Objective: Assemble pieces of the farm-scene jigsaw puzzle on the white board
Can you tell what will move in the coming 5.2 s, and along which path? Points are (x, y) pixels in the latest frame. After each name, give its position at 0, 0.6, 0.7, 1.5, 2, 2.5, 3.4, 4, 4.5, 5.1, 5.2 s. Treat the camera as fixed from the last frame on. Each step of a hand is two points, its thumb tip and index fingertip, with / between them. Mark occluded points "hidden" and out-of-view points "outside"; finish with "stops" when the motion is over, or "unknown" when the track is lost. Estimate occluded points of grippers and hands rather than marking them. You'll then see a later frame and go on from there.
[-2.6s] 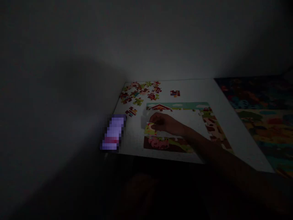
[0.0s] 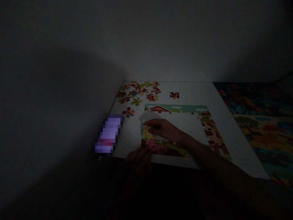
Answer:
left hand: (147, 159)/(152, 152) (146, 158)/(151, 151) (147, 160)/(153, 155) (147, 155)/(151, 146) (148, 155)/(152, 145) (151, 151)/(153, 142) (147, 147)/(152, 139) (140, 141)/(145, 136) (143, 142)/(144, 131) (144, 115)/(140, 106) (146, 108)/(141, 101)
right hand: (148, 130)/(143, 125) (147, 132)/(141, 127) (146, 133)/(141, 127) (148, 134)/(142, 131) (148, 132)/(142, 131) (147, 134)/(142, 131) (186, 97)/(182, 94) (170, 92)/(167, 90) (144, 92)/(143, 92) (154, 90)/(152, 88) (158, 87)/(155, 85)

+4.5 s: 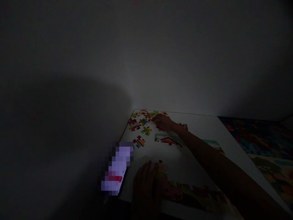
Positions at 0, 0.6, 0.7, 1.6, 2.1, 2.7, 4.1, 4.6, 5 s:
red, orange and purple puzzle piece: (183, 126) (183, 126) (183, 126) (183, 126) (183, 126) (183, 126) hidden (209, 128) (213, 131)
red barn window puzzle piece: hidden (165, 118) (167, 117) (167, 121) hidden hidden (181, 126) stops
light green puzzle piece: (155, 114) (155, 114) (155, 114) (155, 114) (155, 114) hidden (192, 117) stops
left hand: (155, 181)/(157, 166) (155, 146)/(151, 136) (157, 138)/(152, 130) (160, 136)/(159, 130) (161, 136)/(159, 130) (163, 136)/(160, 129) (160, 135)/(156, 128) stops
right hand: (155, 121)/(153, 120) (163, 120)/(161, 116) (168, 117)/(164, 114) (167, 117)/(168, 115) (159, 115)/(159, 113) (148, 119)/(146, 116) (193, 121)/(194, 116) (205, 130)/(207, 125) (214, 130)/(211, 128)

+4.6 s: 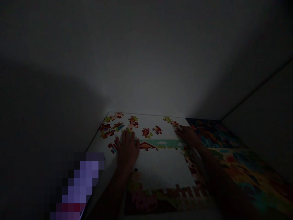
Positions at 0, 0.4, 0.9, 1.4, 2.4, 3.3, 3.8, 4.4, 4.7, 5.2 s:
red, orange and purple puzzle piece: (179, 130) (182, 132) (184, 131) (192, 129) (172, 137) (150, 152) (141, 159) (142, 157) (140, 161) (138, 165)
left hand: (136, 140)/(133, 133) (135, 139)/(134, 133) (136, 139)/(134, 133) (135, 139)/(135, 134) (131, 144)/(138, 137) (130, 192)/(138, 179) (132, 193)/(137, 182) (135, 192)/(140, 183) stops
right hand: (176, 131)/(178, 127) (183, 131)/(181, 129) (180, 135)/(182, 131) (182, 131)/(182, 126) (167, 136)/(165, 133) (149, 147)/(149, 141) (140, 153)/(138, 149) (139, 158)/(140, 150) (138, 163)/(138, 155) (136, 167)/(134, 162)

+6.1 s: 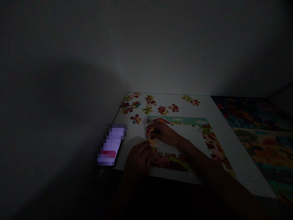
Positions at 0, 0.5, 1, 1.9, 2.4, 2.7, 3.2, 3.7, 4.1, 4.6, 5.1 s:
left hand: (148, 153)/(153, 150) (149, 153)/(153, 150) (149, 152)/(153, 150) (149, 151)/(153, 149) (150, 151)/(154, 142) stops
right hand: (153, 135)/(145, 130) (152, 134)/(145, 130) (151, 134)/(145, 131) (150, 136)/(146, 131) (150, 135)/(147, 134) (151, 134)/(147, 133) (163, 119)/(158, 117) (187, 106)/(183, 103) (183, 102)/(180, 100) (181, 105)/(177, 102) (184, 105)/(180, 102)

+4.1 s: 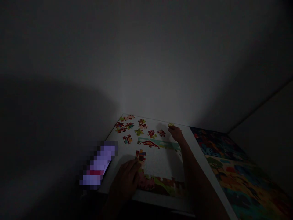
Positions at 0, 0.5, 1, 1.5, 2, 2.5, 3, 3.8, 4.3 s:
red barn window puzzle piece: (161, 133) (161, 133) (161, 133) (162, 133) (164, 132) (165, 130) (158, 132) (146, 138) (143, 144)
left hand: (135, 172)/(141, 165) (137, 171)/(141, 164) (137, 172)/(141, 164) (136, 172)/(140, 164) (136, 172)/(141, 164) (137, 172)/(141, 166) (136, 173)/(142, 166) (136, 164)/(141, 157) (138, 158)/(141, 152)
right hand: (169, 129)/(167, 127) (168, 131)/(165, 129) (170, 132)/(167, 129) (160, 133)/(165, 132) (161, 133)/(165, 131) (163, 131)/(165, 128) (157, 131)/(158, 125) (147, 137)/(143, 134) (144, 143)/(141, 140)

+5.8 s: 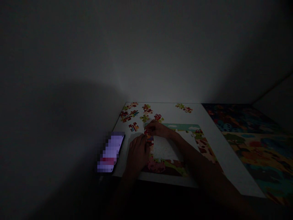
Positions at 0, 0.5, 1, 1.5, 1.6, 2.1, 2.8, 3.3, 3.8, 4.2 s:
left hand: (146, 144)/(148, 136) (146, 144)/(148, 136) (146, 144)/(148, 136) (147, 139)/(148, 132) (151, 136)/(151, 129) stops
right hand: (149, 134)/(144, 130) (153, 126)/(148, 122) stops

